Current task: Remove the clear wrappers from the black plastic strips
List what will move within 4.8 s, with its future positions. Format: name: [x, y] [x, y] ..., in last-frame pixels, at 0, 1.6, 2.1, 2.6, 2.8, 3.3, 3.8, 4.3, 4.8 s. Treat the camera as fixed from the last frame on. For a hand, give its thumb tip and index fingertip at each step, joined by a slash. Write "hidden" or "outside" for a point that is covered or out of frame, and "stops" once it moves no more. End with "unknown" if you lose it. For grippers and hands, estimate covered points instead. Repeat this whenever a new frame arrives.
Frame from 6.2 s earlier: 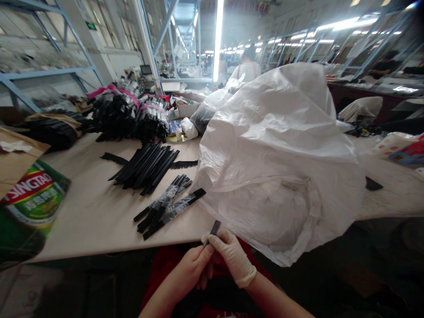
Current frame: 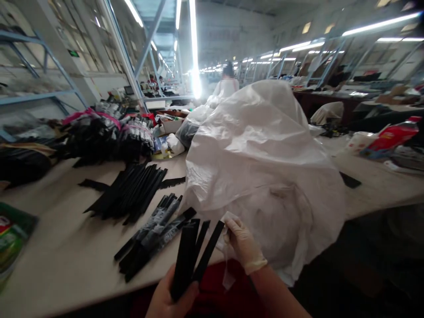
bunch of black plastic strips: hidden [178, 261] [168, 227] [181, 244] [187, 254] [183, 253] [186, 255] [187, 258] [180, 261]
clear plastic wrapper: [228, 247] [196, 263] hidden hidden hidden hidden hidden hidden hidden
clear plastic wrapper: hidden hidden hidden [242, 227] [220, 244] [219, 245] [223, 237] [222, 243] [216, 241]
right hand: [226, 217]/[224, 226] [207, 244]/[190, 245] [255, 210]/[258, 209] [238, 229]/[242, 236] [229, 235]/[234, 242] [224, 234]/[229, 248] [222, 237]/[218, 243] [224, 236]/[225, 246] [204, 251]/[203, 261]

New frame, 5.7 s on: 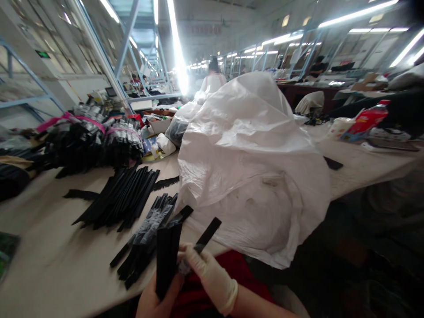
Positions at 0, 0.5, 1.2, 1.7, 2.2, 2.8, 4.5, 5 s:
bunch of black plastic strips: [167, 259] [156, 230] [205, 223] [212, 223] [185, 247] [186, 255] [183, 260] [184, 256]
black plastic strip: hidden hidden hidden hidden [200, 242] [204, 251] [214, 242] [212, 236]
clear plastic wrapper: hidden hidden [236, 238] [219, 246] [218, 234] [215, 229] [209, 255] [202, 258]
left hand: [180, 271]/[178, 266] [139, 237]/[144, 227] [215, 243]/[212, 237] [216, 243]/[215, 241] [195, 260]/[193, 266] [195, 270]/[193, 278] [196, 270]/[196, 261] [195, 270]/[190, 277]
right hand: [194, 243]/[177, 240] [250, 206]/[250, 204] [241, 215]/[244, 226] [214, 247]/[216, 261] [226, 226]/[228, 239] [223, 225]/[223, 234] [202, 249]/[190, 244] unknown

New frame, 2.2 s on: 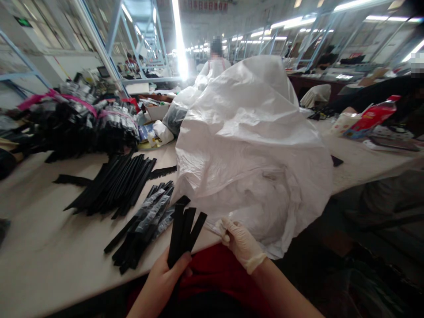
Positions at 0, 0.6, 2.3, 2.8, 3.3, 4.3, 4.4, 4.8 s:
bunch of black plastic strips: [181, 237] [181, 244] [178, 249] [179, 246] [131, 209] [143, 208] [140, 186] [188, 227]
black plastic strip: [195, 232] [199, 241] [210, 233] [208, 226] [164, 224] [164, 224] [164, 224] hidden
clear plastic wrapper: [216, 227] [213, 221] [207, 250] [198, 251] [145, 249] [145, 249] [145, 249] hidden
clear plastic wrapper: hidden hidden hidden hidden hidden [230, 210] [236, 204] [221, 213]
left hand: [191, 249]/[188, 255] [190, 259]/[188, 266] [191, 260]/[191, 251] [190, 259]/[185, 265] [132, 218]/[133, 218] [131, 225]/[134, 213] [131, 198]/[130, 192] [197, 245]/[192, 241]
right hand: [223, 218]/[224, 230] [220, 216]/[219, 225] [198, 240]/[186, 234] unknown

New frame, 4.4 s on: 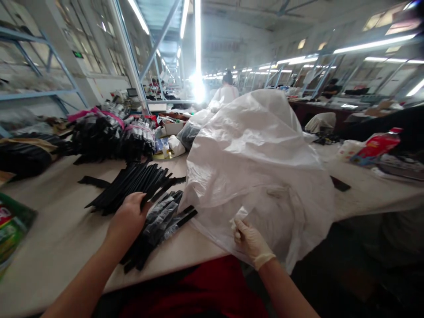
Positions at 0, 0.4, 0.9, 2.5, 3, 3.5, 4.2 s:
bunch of black plastic strips: [154, 191] [193, 233] [199, 234] [172, 256] [130, 221] [134, 211] [176, 250]
black plastic strip: hidden [207, 234] [210, 241] [198, 249] hidden hidden hidden
clear plastic wrapper: [239, 216] [225, 223] [229, 219] [188, 262] hidden hidden hidden
left hand: [146, 201]/[144, 196] [201, 250]/[196, 247] [205, 255]/[202, 253] [182, 275]/[182, 267] [139, 231]/[135, 232] [131, 221]/[131, 222] [179, 266]/[177, 281]
right hand: [234, 217]/[233, 224] [228, 215]/[223, 223] [219, 223]/[219, 229] [190, 248]/[180, 251] [229, 216]/[225, 213] [235, 215]/[234, 219] [210, 221]/[205, 233]

